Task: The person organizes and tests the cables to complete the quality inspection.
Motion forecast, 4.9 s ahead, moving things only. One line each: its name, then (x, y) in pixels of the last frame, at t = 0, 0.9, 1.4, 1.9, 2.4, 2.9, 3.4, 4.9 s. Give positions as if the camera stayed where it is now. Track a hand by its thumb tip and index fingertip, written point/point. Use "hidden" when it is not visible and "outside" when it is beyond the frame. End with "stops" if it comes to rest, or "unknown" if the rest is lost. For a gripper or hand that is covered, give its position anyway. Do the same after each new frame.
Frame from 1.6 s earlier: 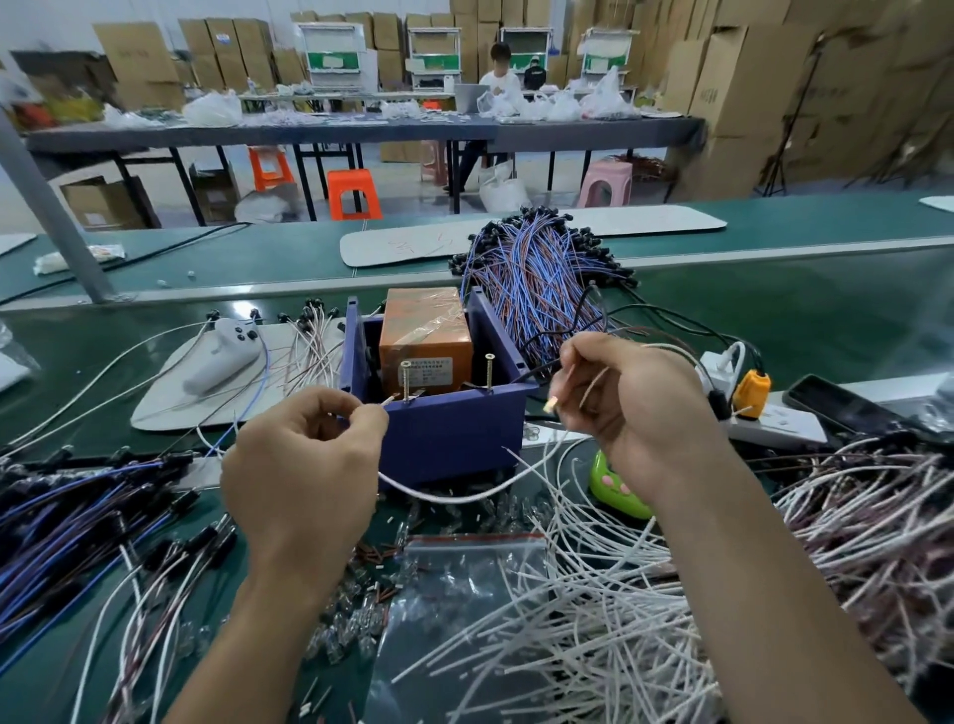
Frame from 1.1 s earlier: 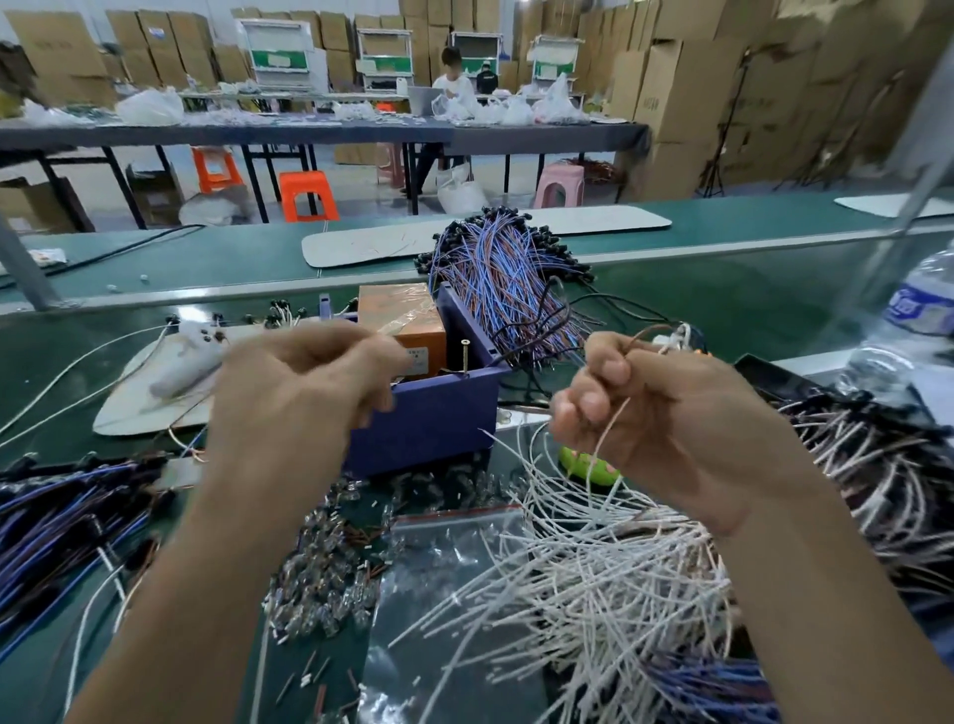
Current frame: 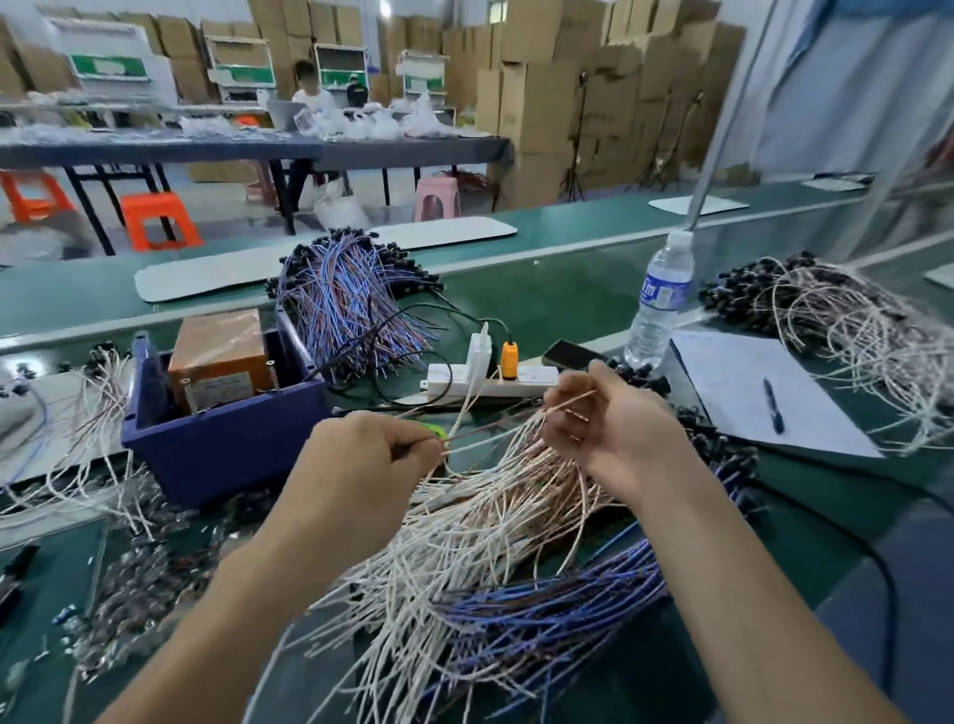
white and brown cable with black bulb socket: hidden hidden hidden hidden outside outside (107, 560) (229, 618)
left hand: (435, 437)/(429, 464) (385, 484)/(397, 477) (138, 551)/(153, 549) outside outside outside (108, 564)/(102, 561) (153, 517)/(146, 536)
right hand: (587, 363)/(559, 387) (391, 462)/(417, 501) (178, 561)/(200, 608) (35, 594)/outside (34, 559)/(7, 573) outside (197, 423)/(168, 492) (241, 496)/(217, 562)

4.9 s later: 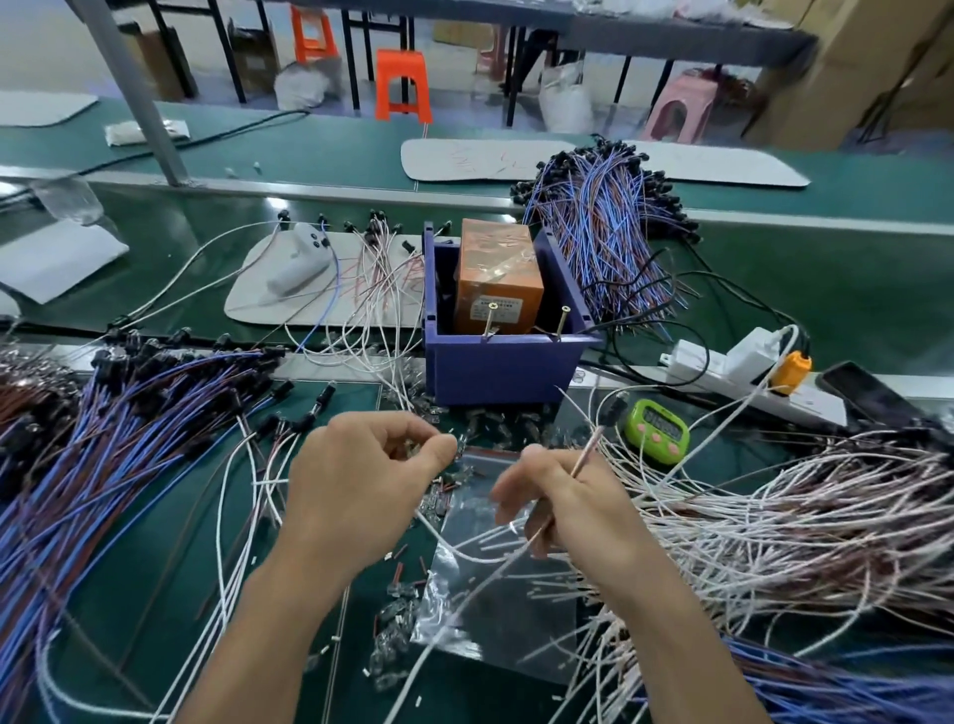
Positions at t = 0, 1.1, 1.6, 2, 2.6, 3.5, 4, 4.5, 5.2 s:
white and brown cable with black bulb socket: (502, 555) (489, 455) (531, 443) (519, 461) (546, 583) (548, 486) (560, 464) (560, 482) (765, 510)
left hand: (457, 435)/(450, 450) (322, 413)/(332, 394) (469, 436)/(471, 408) (478, 428)/(482, 421) (514, 437)/(514, 437) (457, 347)/(462, 366) (454, 338)/(462, 349) (452, 354)/(465, 376) (699, 481)/(658, 493)
right hand: (521, 441)/(494, 495) (573, 465)/(558, 445) (599, 446)/(577, 428) (564, 458)/(546, 443) (526, 452)/(511, 476) (592, 399)/(608, 408) (592, 370)/(605, 388) (596, 382)/(616, 397) (868, 454)/(775, 499)

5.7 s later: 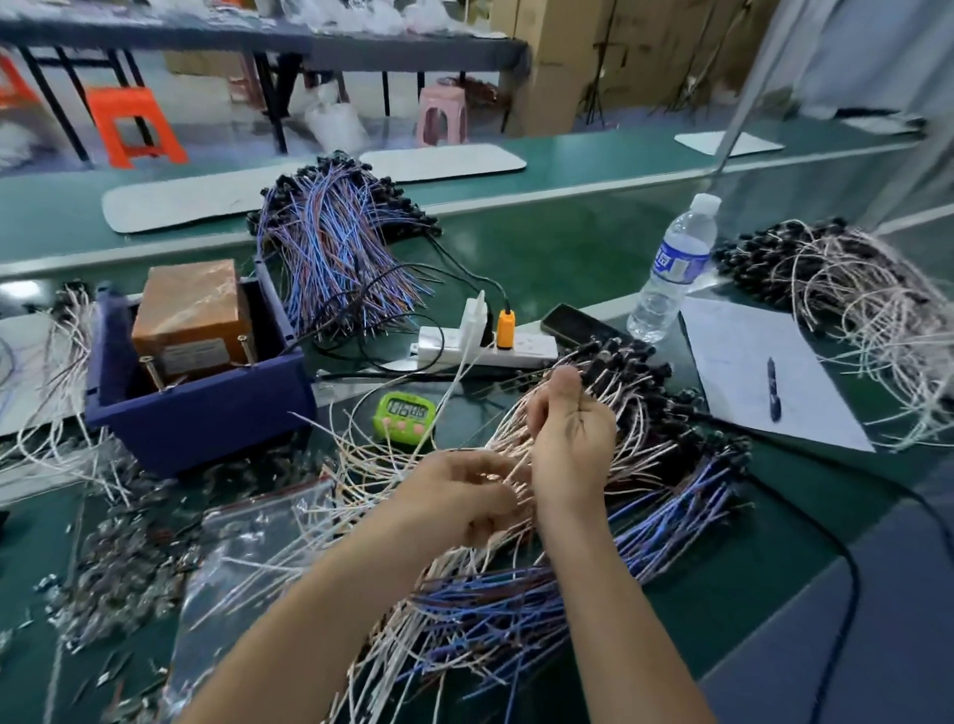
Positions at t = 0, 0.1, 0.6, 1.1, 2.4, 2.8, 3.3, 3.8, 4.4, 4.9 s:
white and brown cable with black bulb socket: (520, 466) (524, 469) (529, 438) (516, 437) hidden hidden hidden hidden hidden hidden
white and brown cable with black bulb socket: hidden hidden hidden hidden hidden outside outside outside outside (15, 555)
left hand: (509, 500)/(528, 483) (508, 489)/(528, 488) (484, 459)/(508, 476) (438, 468)/(452, 470) outside outside outside outside outside outside
right hand: (571, 360)/(534, 427) (583, 358)/(540, 423) (601, 349)/(570, 404) (598, 353)/(628, 398) (19, 584)/outside outside outside (12, 466)/outside (50, 479)/(16, 511) (92, 468)/(40, 499)

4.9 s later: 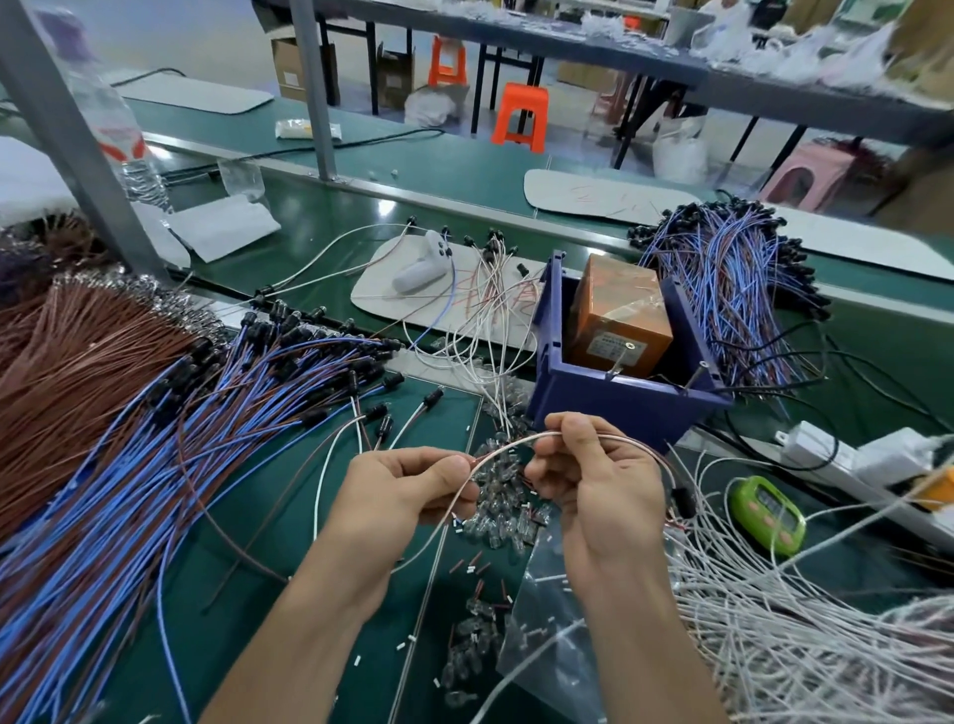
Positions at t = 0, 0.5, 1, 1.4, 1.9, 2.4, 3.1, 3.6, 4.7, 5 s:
white and brown cable with black bulb socket: (499, 451) (522, 452) (568, 479) (568, 515) (538, 579) (532, 588) (512, 609) (526, 553) (544, 612) (556, 595)
left hand: (465, 467)/(478, 463) (448, 459)/(463, 436) (424, 516)/(446, 509) (399, 468)/(402, 459) (522, 478)/(527, 441) (507, 449)/(518, 451) (483, 402)/(493, 482) (463, 453)/(502, 460) (511, 469)/(534, 483) (519, 483)/(538, 478)
right hand: (562, 415)/(541, 423) (623, 412)/(601, 417) (700, 435)/(686, 438) (659, 467)/(651, 459) (536, 500)/(523, 482) (574, 469)/(565, 456) (470, 490)/(472, 512) (571, 475)/(563, 453) (513, 511)/(517, 500) (540, 500)/(540, 491)

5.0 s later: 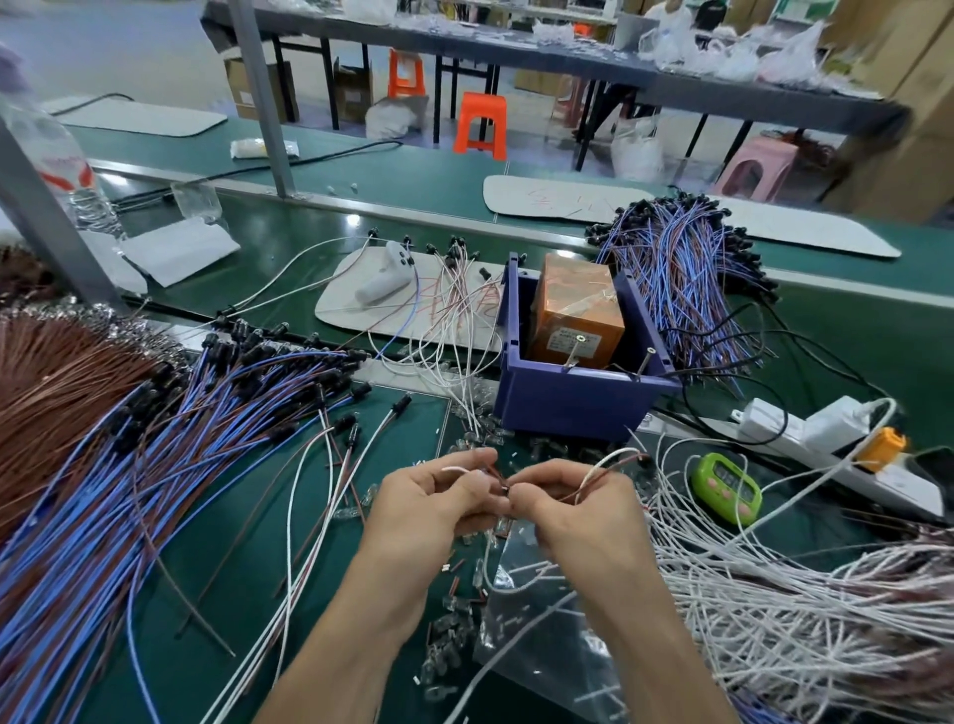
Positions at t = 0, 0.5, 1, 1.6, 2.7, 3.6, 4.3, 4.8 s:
white and brown cable with black bulb socket: (525, 582) (571, 528) (615, 483) (630, 477) (643, 460) (634, 525) (730, 544) (923, 601)
left hand: (484, 479)/(502, 472) (483, 452)/(494, 432) (537, 377)/(551, 370) (553, 368)/(559, 369) (545, 363)/(550, 365) (643, 532)/(632, 510) (716, 538)/(735, 556) (868, 599)/(854, 630)
right hand: (505, 493)/(503, 484) (579, 463)/(579, 452) (663, 443)/(654, 439) (677, 431)/(665, 427) (704, 413)/(696, 403) (618, 477)/(583, 481) (796, 516)/(759, 530) outside

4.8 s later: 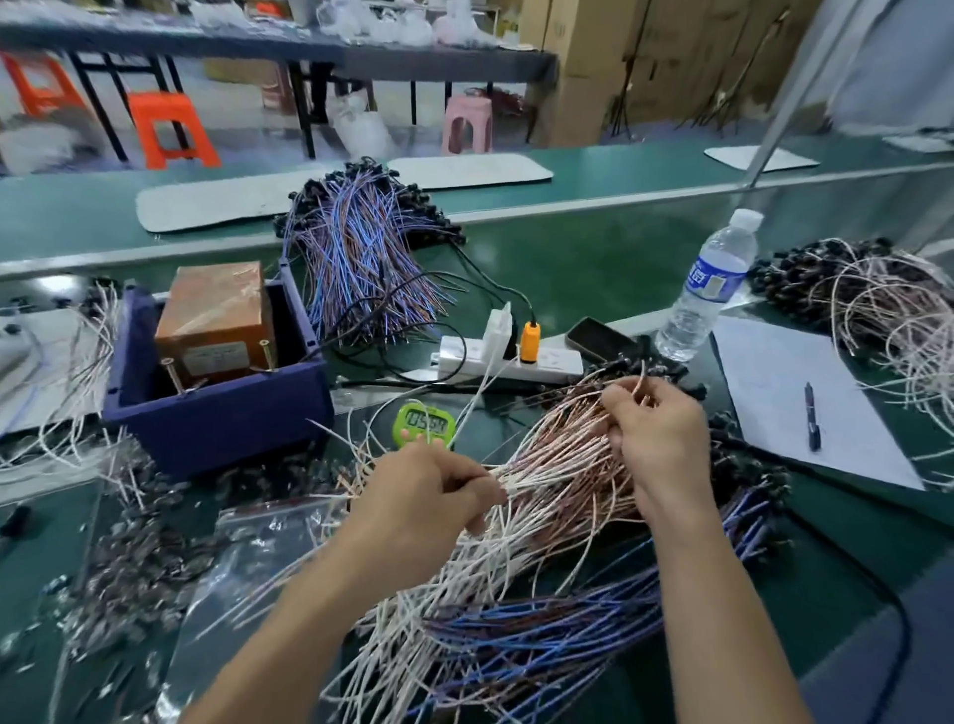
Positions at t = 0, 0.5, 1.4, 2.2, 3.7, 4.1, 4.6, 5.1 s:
white and brown cable with black bulb socket: hidden hidden hidden outside outside (139, 494) (206, 614) (186, 587)
left hand: (498, 479)/(494, 510) (480, 517)/(473, 492) (310, 477)/(313, 462) outside outside outside outside outside
right hand: (609, 388)/(610, 392) (616, 410)/(636, 419) (360, 472)/(382, 524) outside (143, 416)/(73, 447) (305, 387)/(273, 399) (298, 458)/(273, 481) (302, 470)/(278, 488)

